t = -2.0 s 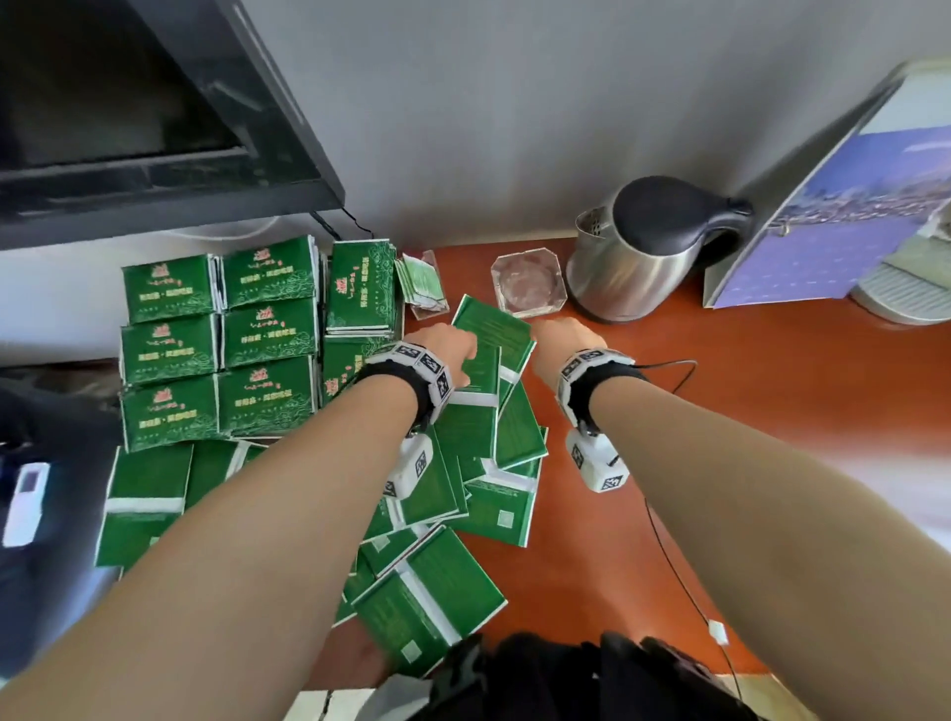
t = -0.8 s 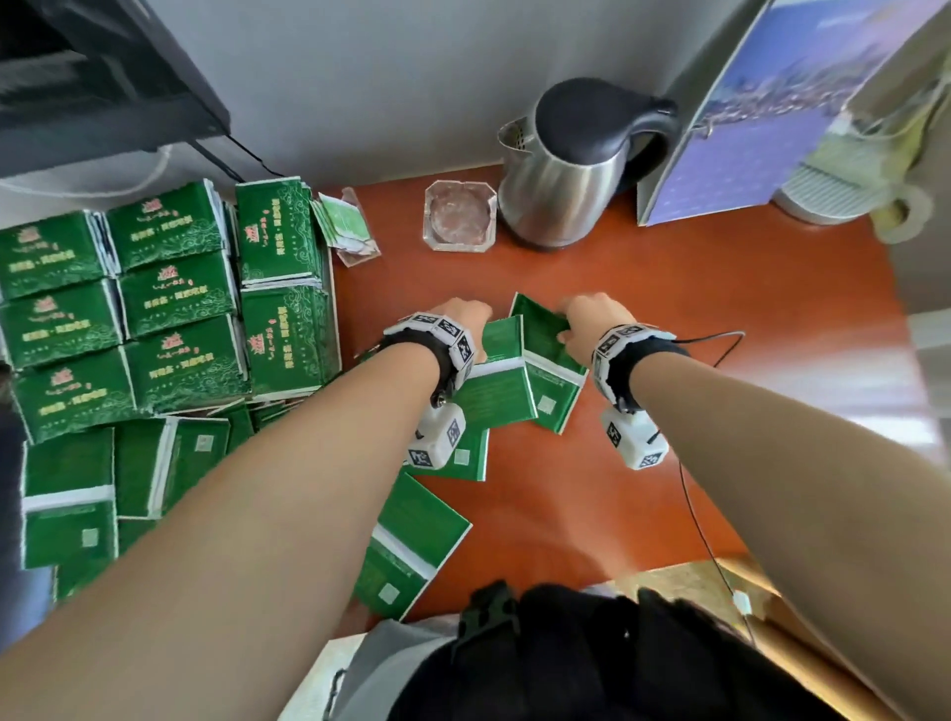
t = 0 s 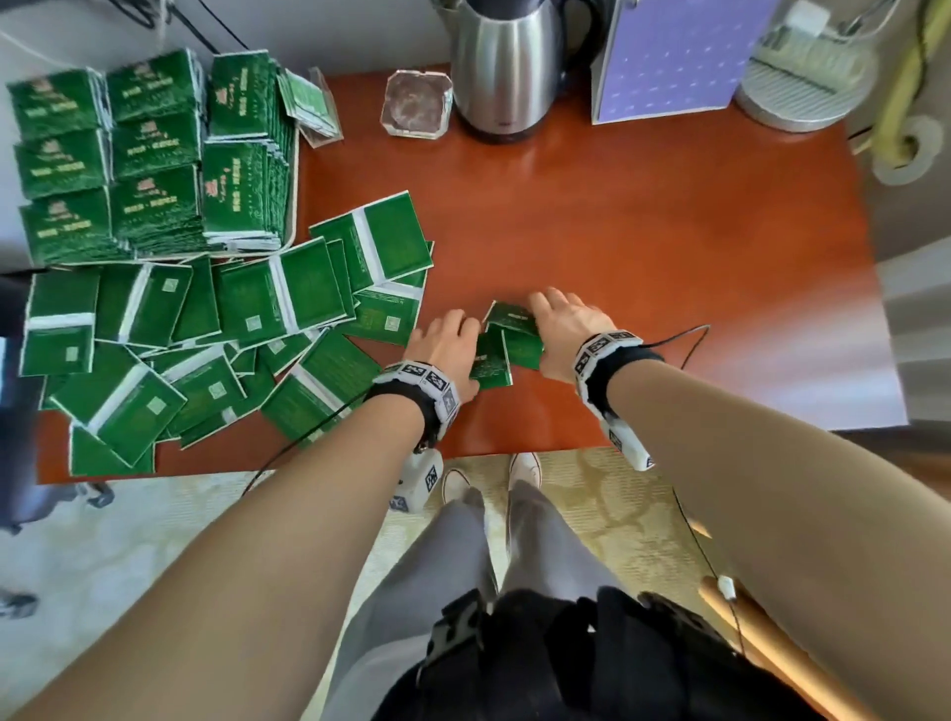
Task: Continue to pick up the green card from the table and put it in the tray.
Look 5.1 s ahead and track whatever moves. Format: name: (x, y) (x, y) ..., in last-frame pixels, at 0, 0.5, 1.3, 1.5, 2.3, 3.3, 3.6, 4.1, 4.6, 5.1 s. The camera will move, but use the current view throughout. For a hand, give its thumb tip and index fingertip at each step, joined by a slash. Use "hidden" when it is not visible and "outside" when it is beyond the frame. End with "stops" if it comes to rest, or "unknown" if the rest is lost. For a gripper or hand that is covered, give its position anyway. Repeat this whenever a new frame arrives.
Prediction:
green card: (489, 361) (442, 414) (442, 471) (371, 441) outside outside (50, 190) (74, 220) (57, 217) (57, 217)
green card: (519, 334) (534, 379) (495, 480) (445, 449) outside (43, 143) (110, 180) (152, 203) (144, 198) (144, 198)
left hand: (476, 384)/(473, 331) (478, 468)/(452, 387) (389, 478)/(435, 437) (295, 453)/(354, 392) outside outside (6, 220)/(39, 160) (91, 246)/(81, 179) (59, 251)/(90, 225) (168, 406)/(152, 404)
right hand: (546, 359)/(535, 307) (509, 424)/(514, 357) (540, 496)/(499, 437) (507, 460)/(455, 396) outside (66, 154)/(65, 141) (137, 186)/(114, 159) (159, 226)/(123, 170) (125, 211)/(124, 184) (311, 438)/(327, 449)

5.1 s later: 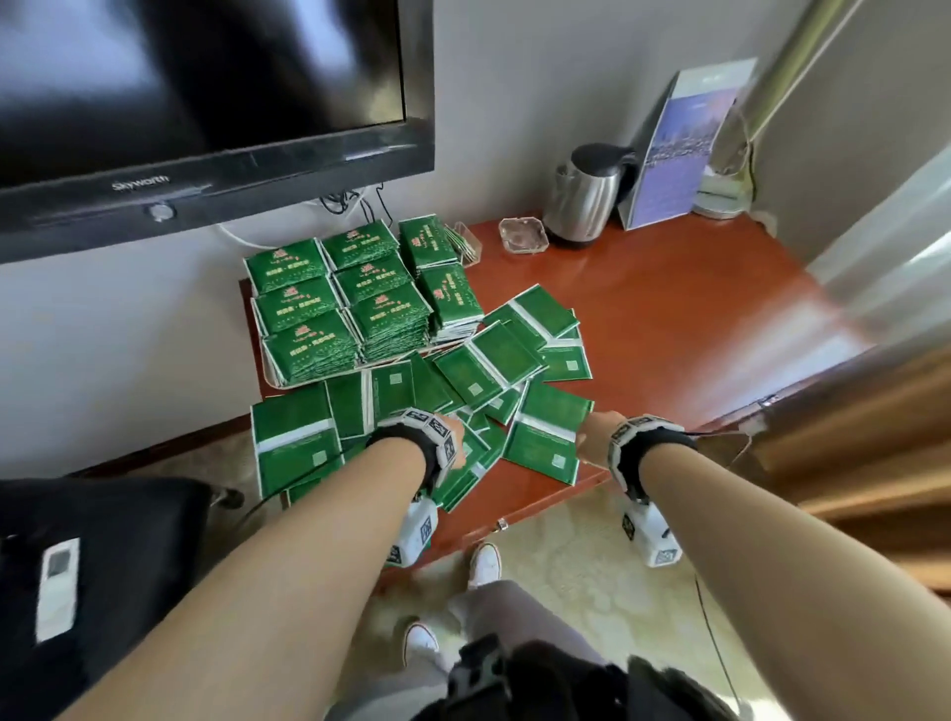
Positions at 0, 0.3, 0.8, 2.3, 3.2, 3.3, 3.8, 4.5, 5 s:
green card: hidden hidden hidden (508, 425) (541, 485) (540, 484) (584, 495) (520, 291) (469, 282)
green card: (547, 431) (547, 431) (546, 433) (603, 426) (613, 456) (614, 458) (623, 482) (574, 281) (487, 254)
left hand: (455, 458)/(440, 461) (503, 424)/(498, 435) (481, 395)/(474, 419) (483, 420)/(474, 407) (549, 528)/(555, 469) (547, 521)/(555, 468) (551, 514)/(570, 471) (511, 324)/(493, 277) (479, 309)/(440, 280)
right hand: (586, 441)/(595, 450) (602, 407)/(601, 417) (551, 410)/(558, 381) (611, 401)/(607, 395) (613, 475)/(586, 435) (615, 472)/(586, 435) (653, 474)/(623, 462) (600, 265)/(577, 268) (512, 236)/(473, 236)

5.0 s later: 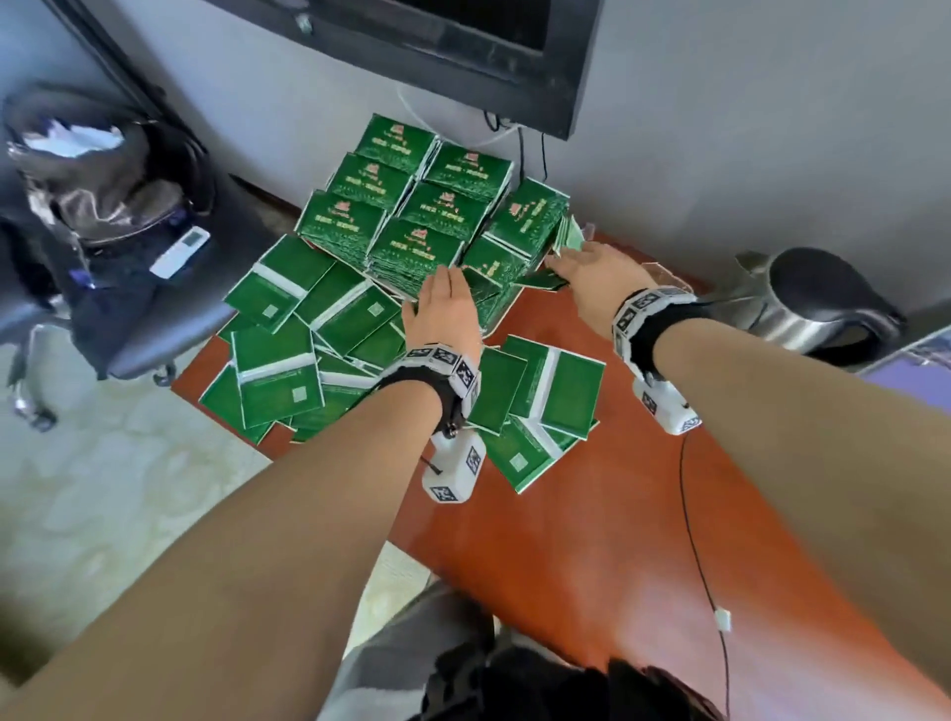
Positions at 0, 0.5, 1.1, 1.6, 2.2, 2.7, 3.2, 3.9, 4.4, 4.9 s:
green card: (477, 287) (504, 264) (501, 262) (507, 260) (486, 274) stops
green card: (542, 278) (530, 209) (521, 217) (528, 211) stops
green card: (495, 387) (495, 387) (495, 387) (495, 387) (495, 387) (495, 387) (486, 408) (463, 412) (455, 408) (464, 412)
green card: (550, 385) (550, 385) (550, 385) (550, 385) (550, 385) (550, 385) (550, 385) (566, 370) stops
left hand: (456, 320)/(448, 260) (488, 297)/(477, 241) (511, 281)/(479, 244) (520, 281)/(488, 237) (504, 434)/(500, 439) (453, 427)/(451, 437) (496, 395)/(518, 391) (494, 388)/(532, 387) (496, 395)/(523, 389) (492, 395)/(506, 385)
right hand: (589, 284)/(551, 247) (573, 227)/(528, 191) (559, 234)/(506, 203) (562, 245)/(517, 197) (601, 433)/(601, 434) (582, 460)/(581, 467) (582, 434)/(583, 441) (558, 398)/(604, 399) (553, 390)/(586, 402) (562, 398)/(588, 400)

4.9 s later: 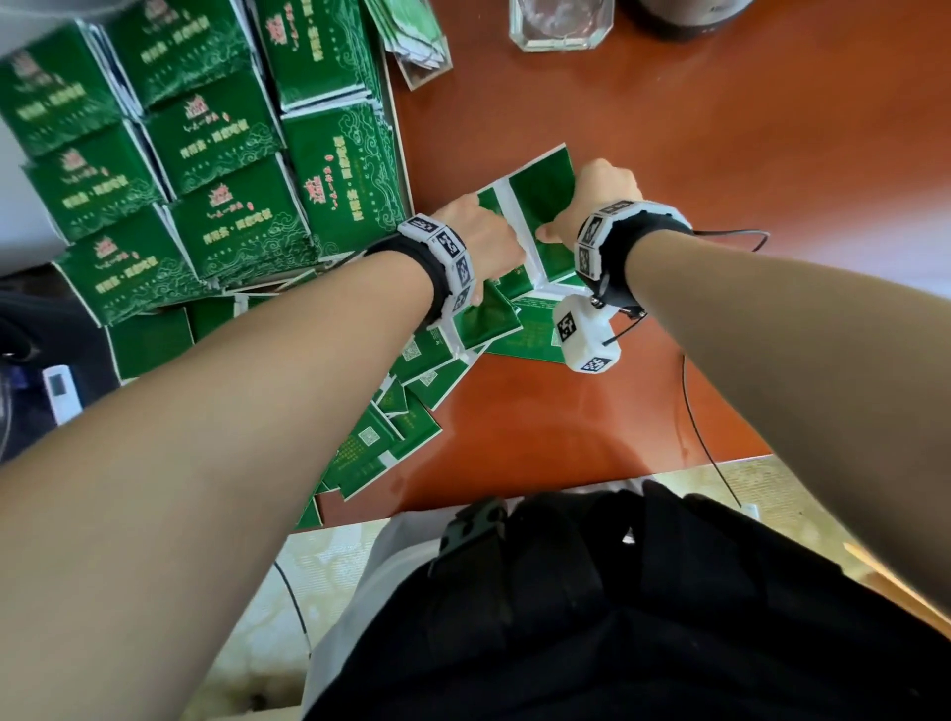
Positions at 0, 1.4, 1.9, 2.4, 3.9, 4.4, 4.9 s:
green card: (461, 327) (511, 447) (534, 476) (399, 496) outside (65, 94) (105, 96)
green card: (528, 213) (630, 450) (610, 478) (577, 476) (49, 77) (135, 53) (169, 56)
left hand: (475, 296)/(480, 274) (530, 504)/(534, 451) (493, 526)/(533, 480) (283, 676)/(351, 561) outside outside (89, 146)/(55, 35)
right hand: (548, 234)/(578, 213) (612, 481)/(618, 421) (629, 499)/(606, 447) (651, 517)/(630, 459) (103, 99)/(42, 16) (163, 56)/outside (176, 86)/outside

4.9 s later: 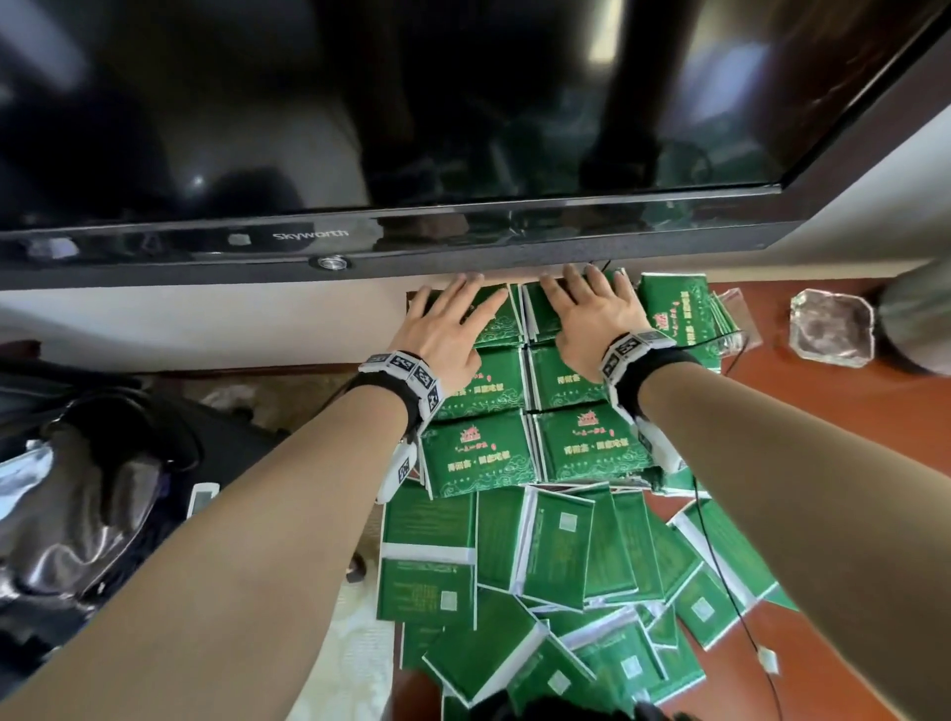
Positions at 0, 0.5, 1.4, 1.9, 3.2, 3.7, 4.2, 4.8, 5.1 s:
green card: (556, 308) (555, 308) (559, 308) (580, 310) stops
green card: (831, 555) (831, 555) (831, 555) (831, 555) (831, 555) (814, 546) (804, 541) (807, 543) (820, 550)
left hand: (472, 351)/(500, 286) (473, 351)/(499, 281) (480, 370)/(503, 308) (511, 489)/(522, 496) (764, 606)/(761, 601) (741, 557)/(756, 504) (738, 546)/(750, 514) (743, 519)/(747, 508) (736, 524)/(738, 513)
right hand: (562, 329)/(548, 266) (565, 334)/(549, 266) (582, 353)/(568, 288) (672, 476)/(673, 479) (906, 631)/(903, 631) (828, 517)/(835, 503) (815, 510)/(820, 468) (803, 511)/(830, 488) (832, 527)/(840, 501)

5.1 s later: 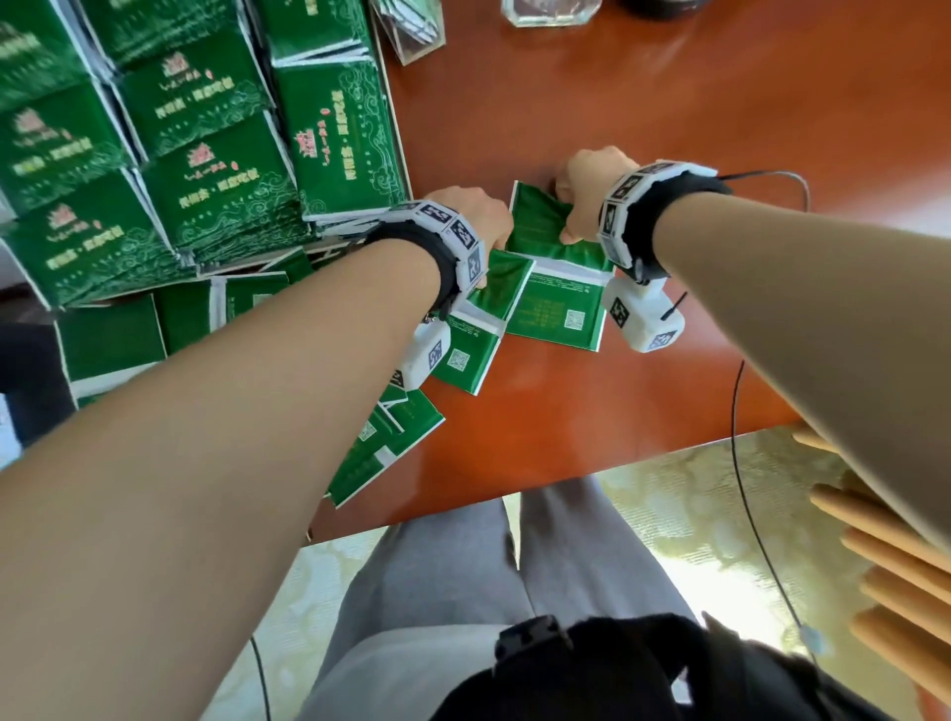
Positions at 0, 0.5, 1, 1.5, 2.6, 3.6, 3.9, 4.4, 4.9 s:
green card: (478, 318) (507, 320) (506, 363) (504, 453) hidden outside (46, 133) (92, 146) (94, 144)
green card: (562, 271) (622, 331) (616, 375) (609, 447) hidden outside (101, 80) (125, 96) (131, 96)
left hand: (470, 266)/(474, 254) (501, 271)/(496, 254) (553, 437)/(531, 340) (502, 490)/(529, 435) unknown
right hand: (569, 241)/(582, 211) (655, 286)/(652, 276) (582, 421)/(594, 330) (612, 465)/(589, 404) unknown

